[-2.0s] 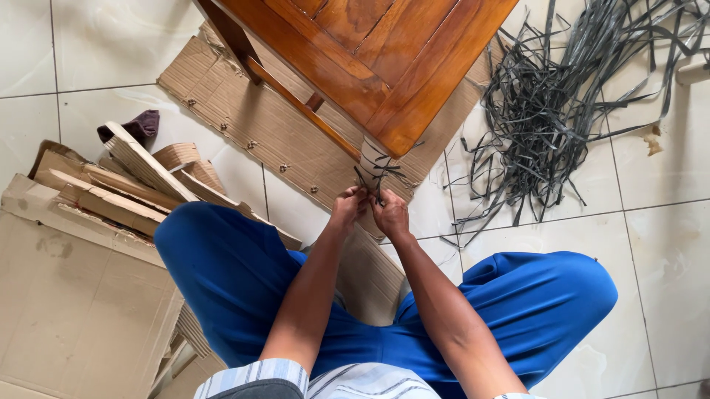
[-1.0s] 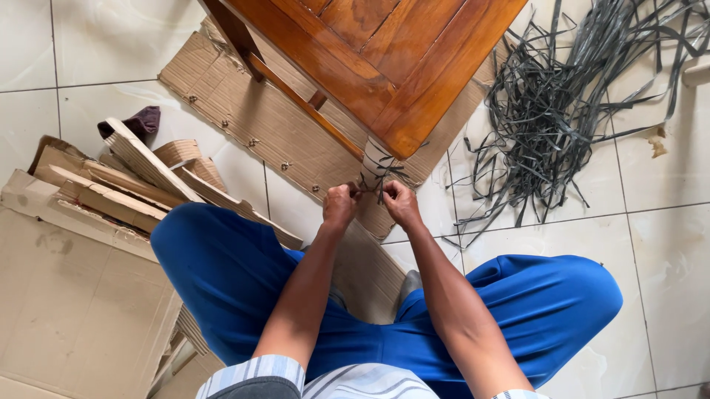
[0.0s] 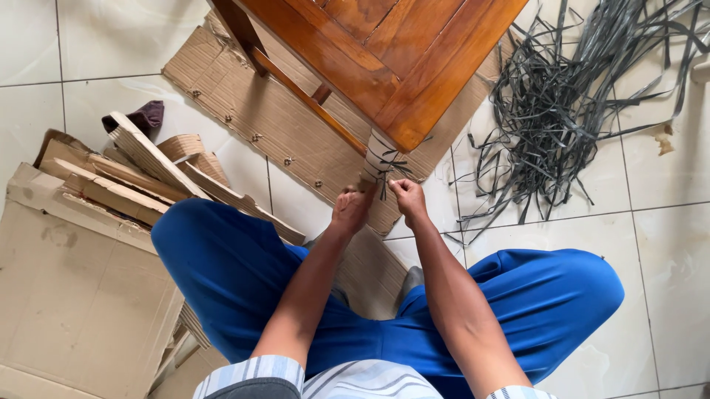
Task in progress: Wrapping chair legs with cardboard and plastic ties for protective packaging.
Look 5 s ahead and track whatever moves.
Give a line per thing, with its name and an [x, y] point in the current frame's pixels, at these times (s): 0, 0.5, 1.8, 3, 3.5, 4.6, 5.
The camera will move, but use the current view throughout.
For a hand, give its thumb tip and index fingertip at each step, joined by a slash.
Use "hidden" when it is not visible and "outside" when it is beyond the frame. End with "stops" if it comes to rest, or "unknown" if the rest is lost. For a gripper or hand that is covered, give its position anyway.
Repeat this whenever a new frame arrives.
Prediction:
left hand: [367, 200]/[375, 192] [370, 201]/[375, 196] [374, 184]/[372, 184] [376, 187]/[371, 184] [372, 183]/[368, 183] [371, 188]/[373, 186] [372, 181]/[368, 185]
right hand: [390, 183]/[389, 186] [386, 194]/[380, 186] [380, 187]/[378, 188] [375, 193]/[376, 190] [375, 193]/[376, 190] [382, 200]/[381, 201] [378, 202]/[378, 203]

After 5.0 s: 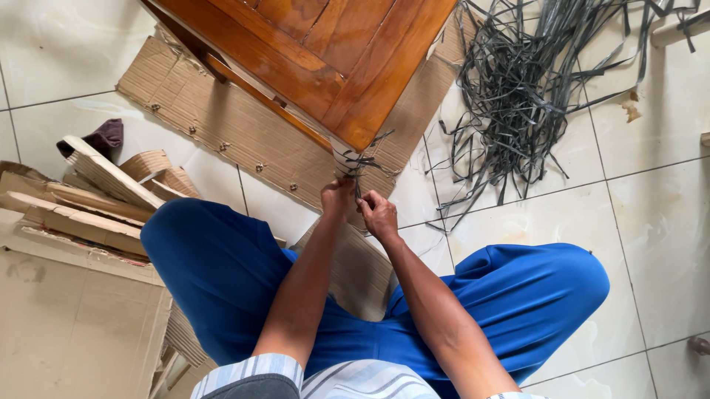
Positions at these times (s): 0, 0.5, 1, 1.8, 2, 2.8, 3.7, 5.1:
varnished wooden chair: [314, 40] [314, 40] [314, 40] [314, 40] [314, 40] outside outside outside
black plastic tie: [356, 185] [355, 187] [356, 181] [349, 204] stops
left hand: [350, 181]/[347, 185] [352, 180]/[347, 177] [358, 188]/[359, 182] [267, 134]/[272, 125] [237, 107]/[242, 96] [165, 32]/[180, 36] outside [217, 70]/[194, 80]
right hand: [358, 202]/[358, 204] [358, 215]/[359, 213] [371, 218]/[369, 212] [392, 177]/[392, 165] [417, 153]/[415, 142] [359, 133]/[416, 70] [354, 49]/[404, 4] [433, 76]/[445, 32]

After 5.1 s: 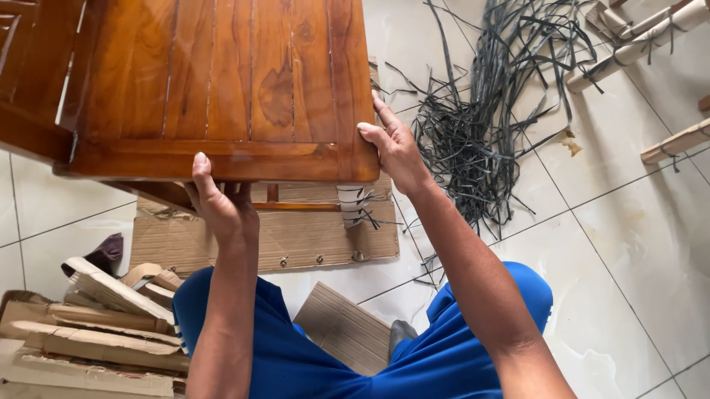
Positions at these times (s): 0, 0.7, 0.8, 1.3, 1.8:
varnished wooden chair: [216, 94] [238, 131] stops
large flat cardboard sheet: [266, 225] [266, 225] [285, 246] [364, 151] [357, 149]
left hand: [195, 151]/[181, 162] [388, 277]/[389, 260] [389, 271]/[390, 248] [397, 268]/[387, 239] [395, 276]/[385, 248]
right hand: [367, 125]/[370, 92] [401, 207]/[402, 204] [400, 214]/[402, 211] [385, 183]/[390, 168] [383, 152]/[377, 141]

